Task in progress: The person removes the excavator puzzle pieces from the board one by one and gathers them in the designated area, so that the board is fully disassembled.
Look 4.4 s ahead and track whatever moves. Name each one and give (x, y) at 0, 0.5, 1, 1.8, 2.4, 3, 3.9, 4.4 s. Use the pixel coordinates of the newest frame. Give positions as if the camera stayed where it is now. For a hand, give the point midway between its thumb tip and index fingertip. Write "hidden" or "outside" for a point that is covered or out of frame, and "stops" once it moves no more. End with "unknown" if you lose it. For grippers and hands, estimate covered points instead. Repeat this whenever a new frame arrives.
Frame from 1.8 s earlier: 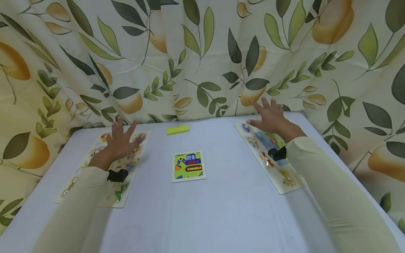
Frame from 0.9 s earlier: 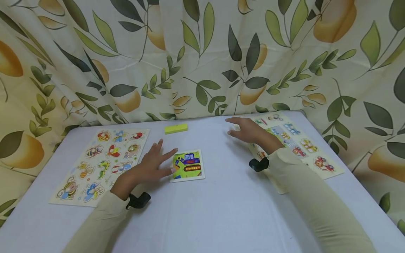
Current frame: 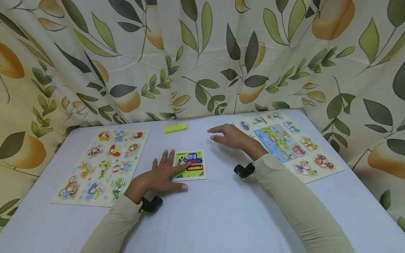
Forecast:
right hand: (216, 135) (205, 142) (193, 150) (187, 154) (186, 154) (187, 156) (186, 155) (185, 151)

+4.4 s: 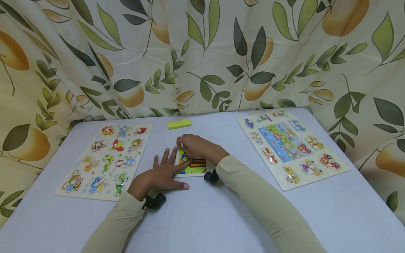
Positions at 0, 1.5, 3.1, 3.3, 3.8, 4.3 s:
green corner puzzle piece with excavator arm: (182, 153) (192, 148) (214, 149) stops
right hand: (189, 148) (197, 143) (220, 144) (220, 145) (220, 145) (218, 141)

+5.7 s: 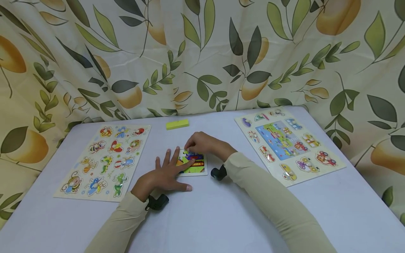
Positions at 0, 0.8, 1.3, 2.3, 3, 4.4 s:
puzzle piece with blue cab window: (190, 153) (189, 153) (190, 151) (194, 149) (207, 145) (223, 147)
right hand: (194, 150) (194, 151) (194, 149) (199, 145) (213, 142) (230, 144)

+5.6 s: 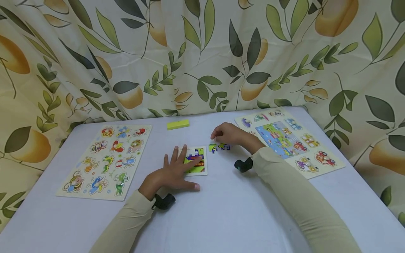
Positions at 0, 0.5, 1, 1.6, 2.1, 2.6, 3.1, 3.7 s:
right hand: (221, 140) (209, 145) (205, 150) (205, 152) (205, 148) (203, 148) (204, 146) (211, 142)

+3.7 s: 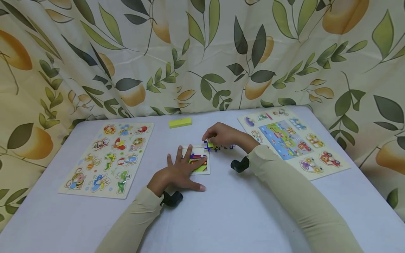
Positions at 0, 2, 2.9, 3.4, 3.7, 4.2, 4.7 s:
green corner puzzle piece with blue cab edge: (209, 145) (241, 145) stops
right hand: (214, 141) (246, 141) (243, 139) (236, 138) (226, 138) (212, 141) (201, 145)

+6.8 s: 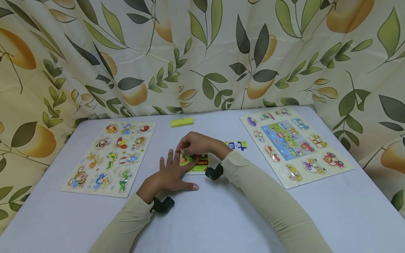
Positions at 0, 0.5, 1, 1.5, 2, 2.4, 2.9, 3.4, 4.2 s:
green and orange puzzle piece: (185, 159) (185, 159) (185, 159) (186, 158) (190, 155) (196, 150) (207, 152) (215, 154) (218, 157)
right hand: (188, 152) (187, 153) (188, 154) (189, 153) (194, 149) (200, 145) (211, 146) (219, 150) (222, 152)

